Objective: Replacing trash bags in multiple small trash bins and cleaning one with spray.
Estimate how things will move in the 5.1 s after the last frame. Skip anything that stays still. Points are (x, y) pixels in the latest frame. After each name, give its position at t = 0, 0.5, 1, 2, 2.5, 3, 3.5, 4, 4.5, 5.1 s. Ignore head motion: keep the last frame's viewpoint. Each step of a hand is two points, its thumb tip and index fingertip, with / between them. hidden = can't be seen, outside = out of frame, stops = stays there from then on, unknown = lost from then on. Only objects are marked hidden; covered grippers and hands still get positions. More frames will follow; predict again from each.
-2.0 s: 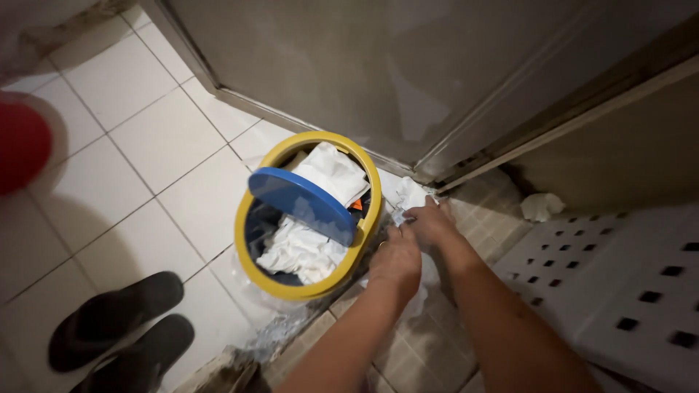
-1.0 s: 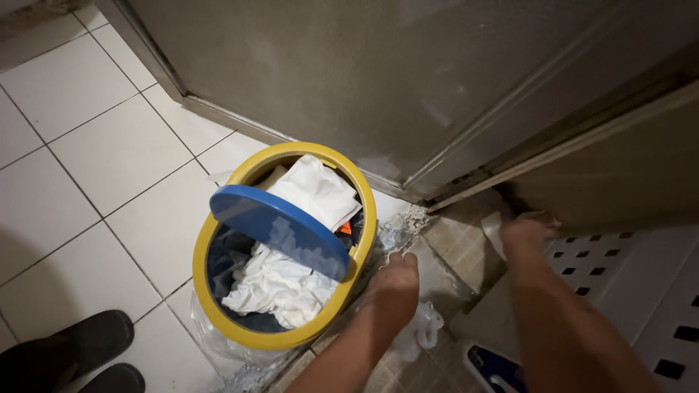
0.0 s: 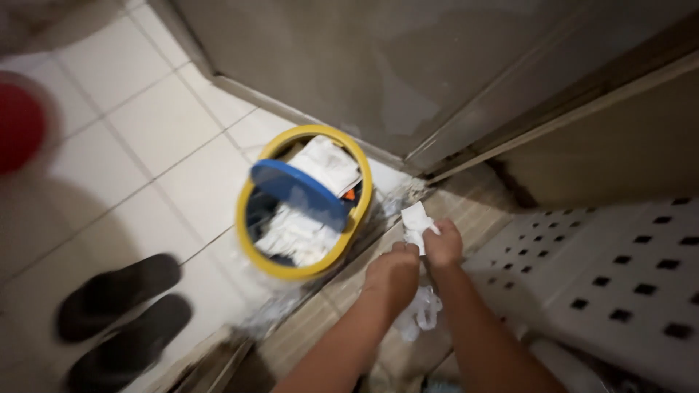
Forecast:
blue plastic trash bin: (304, 216) (304, 216) (304, 216) (314, 218) (358, 247) (414, 319) (416, 349) (416, 336) (420, 350) (420, 358)
yellow bin lid with blue swing flap: (304, 200) (304, 200) (304, 200) (313, 204) (358, 237) (416, 313) (419, 343) (423, 333) (425, 347) (421, 360)
empty white plastic bag: (419, 310) (338, 366) (276, 326) (293, 294) (336, 359) outside outside outside outside (355, 382)
filled trash bag with black print: (300, 229) (300, 229) (300, 229) (312, 232) (350, 271) (407, 342) (409, 370) (412, 355) (414, 366) (421, 348)
crumpled white tissue: (416, 224) (336, 265) (292, 218) hidden hidden hidden hidden hidden hidden hidden
left hand: (407, 267)/(411, 259) (298, 307)/(291, 299) (235, 268)/(223, 269) (259, 235)/(247, 224) (293, 282)/(267, 258) (356, 355)/(336, 342) (358, 380)/(325, 330) (371, 366)/(346, 338) (388, 361)/(357, 325) (370, 291)/(378, 268)
right hand: (426, 231)/(431, 227) (351, 285)/(352, 263) (292, 244)/(290, 237) (327, 254)/(343, 234) (381, 301)/(387, 274) (440, 388)/(452, 352) (492, 381)/(496, 353) (481, 333)/(486, 304) (474, 346)/(485, 318) (486, 347)/(494, 315)

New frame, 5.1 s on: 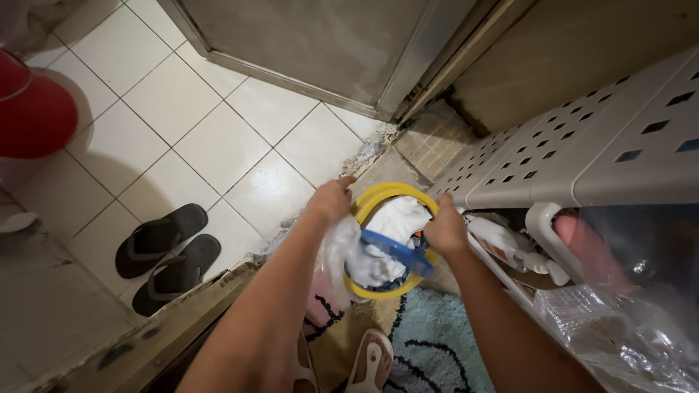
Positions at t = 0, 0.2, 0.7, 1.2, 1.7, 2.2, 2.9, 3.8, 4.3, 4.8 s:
blue plastic trash bin: (389, 238) (384, 241) (379, 240) (378, 243) (382, 243) (381, 242) (368, 246) stops
yellow bin lid with blue swing flap: (392, 243) (384, 247) (376, 250) (380, 259) (379, 259) (378, 259) (381, 259) (446, 387) (437, 369) (425, 346)
empty white plastic bag: (343, 253) (337, 248) (332, 231) (330, 242) (357, 210) (359, 205) (308, 241) (376, 379) (391, 368) (380, 326)
filled trash bag with black print: (389, 231) (384, 236) (379, 235) (378, 241) (380, 243) (378, 244) (368, 244) stops
left hand: (347, 191)/(353, 178) (353, 194)/(357, 189) (364, 185)/(358, 191) (358, 193)/(353, 195) (380, 190)/(376, 187) (367, 177)/(365, 177) (320, 182)/(320, 186) (406, 323)/(405, 318) (416, 322)/(409, 315) (403, 284)/(402, 284)
right hand: (433, 223)/(439, 202) (427, 224)/(432, 203) (413, 208)/(406, 193) (407, 215)/(398, 202) (404, 213)/(394, 202) (402, 215)/(391, 202) (399, 194)/(390, 181) (452, 319)/(443, 307) (451, 320)/(441, 308) (434, 306)/(427, 296)

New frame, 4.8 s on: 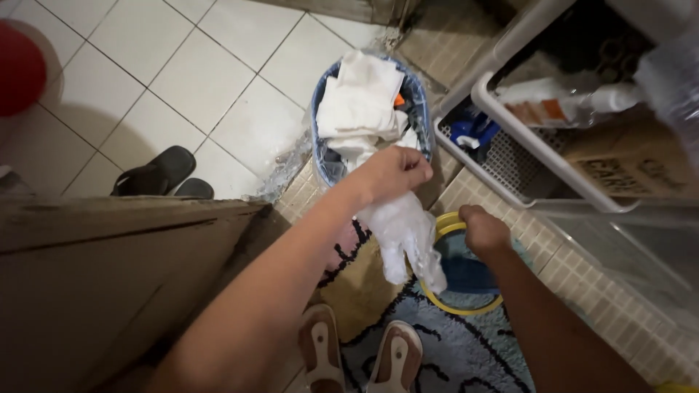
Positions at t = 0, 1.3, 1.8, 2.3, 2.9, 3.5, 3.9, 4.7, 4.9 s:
yellow bin lid with blue swing flap: (464, 267) (466, 227) stops
empty white plastic bag: (404, 235) (364, 239) (333, 211) (329, 193) (334, 175) (319, 200) (335, 192) (299, 128) (306, 135)
filled trash bag with black print: (367, 115) (371, 121) (352, 97) (351, 90) (362, 81) (358, 111) (361, 96) (372, 82) (375, 78)
left hand: (429, 176)/(428, 180) (345, 190)/(316, 174) (307, 165)/(305, 154) (291, 116)/(302, 103) (313, 104)/(321, 59) (311, 151)/(294, 155) (328, 116)/(324, 104) (375, 154)/(377, 159) (397, 139)/(397, 138)
right hand: (472, 227)/(462, 217) (412, 191)/(413, 193) (429, 145)/(430, 143) (438, 121)/(443, 119) (381, 183)/(390, 194) (448, 95)/(452, 94) (419, 86)/(423, 95) (399, 77)/(384, 74) (399, 68)/(383, 75)

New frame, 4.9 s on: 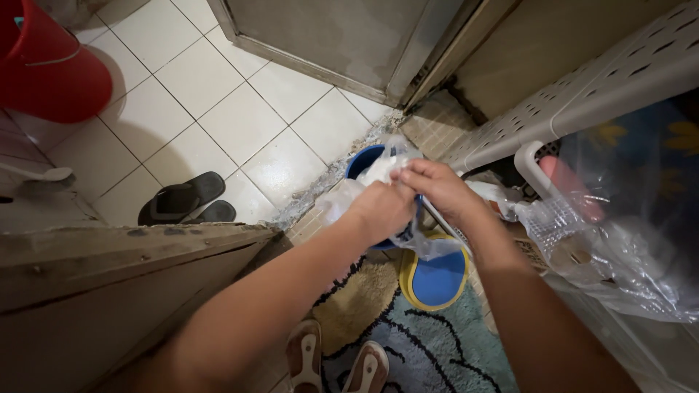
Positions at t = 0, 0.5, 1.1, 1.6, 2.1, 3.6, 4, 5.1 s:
empty white plastic bag: (341, 201) (366, 250) (373, 255) (377, 244) (371, 243) (372, 248) (351, 242) (322, 226)
filled trash bag with black print: (393, 191) (383, 192) (371, 187) (374, 206) (373, 203) (376, 197) stops
left hand: (396, 213)/(396, 212) (380, 199)/(374, 160) (383, 207)/(387, 195) (385, 205)/(371, 191) (370, 201)/(370, 205) (378, 204)/(375, 206) (370, 206)/(374, 205) (315, 186)/(313, 181)
right hand: (403, 175)/(393, 175) (397, 205)/(400, 201) (391, 209)/(388, 205) (380, 186)/(383, 192) (394, 204)/(360, 175) (391, 204)/(393, 202) (392, 198)/(394, 191) (445, 212)/(452, 211)

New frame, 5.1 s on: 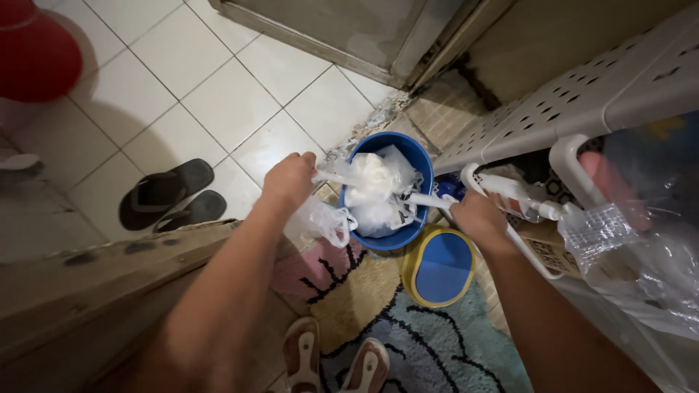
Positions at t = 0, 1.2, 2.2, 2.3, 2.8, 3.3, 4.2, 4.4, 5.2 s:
empty white plastic bag: (320, 222) outside outside outside outside outside hidden hidden hidden
filled trash bag with black print: (381, 192) (460, 282) outside outside (562, 376) stops
left hand: (312, 177)/(309, 171) outside outside outside outside outside unknown
right hand: (455, 206)/(463, 205) outside outside outside outside outside unknown

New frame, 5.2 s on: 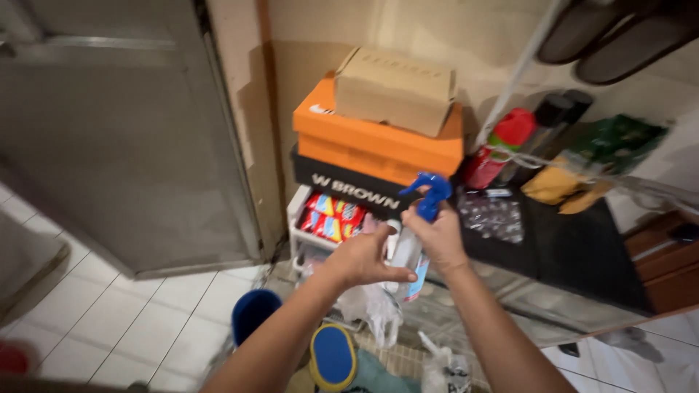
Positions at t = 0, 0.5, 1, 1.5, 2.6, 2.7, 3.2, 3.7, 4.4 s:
empty white plastic bag: (371, 310) (262, 373) outside (216, 380) (234, 384) (235, 384) (240, 381) (248, 374) (359, 299)
spray bottle with blue trigger: (416, 242) (328, 331) (321, 378) (311, 379) outside outside outside (328, 386) (397, 276)
left hand: (411, 279)/(388, 229) (272, 331)/(268, 322) (204, 353)/(203, 353) (210, 342)/(210, 343) (225, 347)/(224, 349) (225, 345)/(225, 348) (230, 344)/(229, 346) (236, 338)/(235, 339) (365, 264)/(366, 256)
right hand: (406, 214)/(416, 194) (289, 317)/(292, 285) (277, 349)/(284, 340) (270, 342)/(277, 334) (271, 370)/(276, 355) (281, 372)/(287, 361) (296, 368)/(303, 347) (291, 361)/(298, 347) (365, 247)/(371, 230)

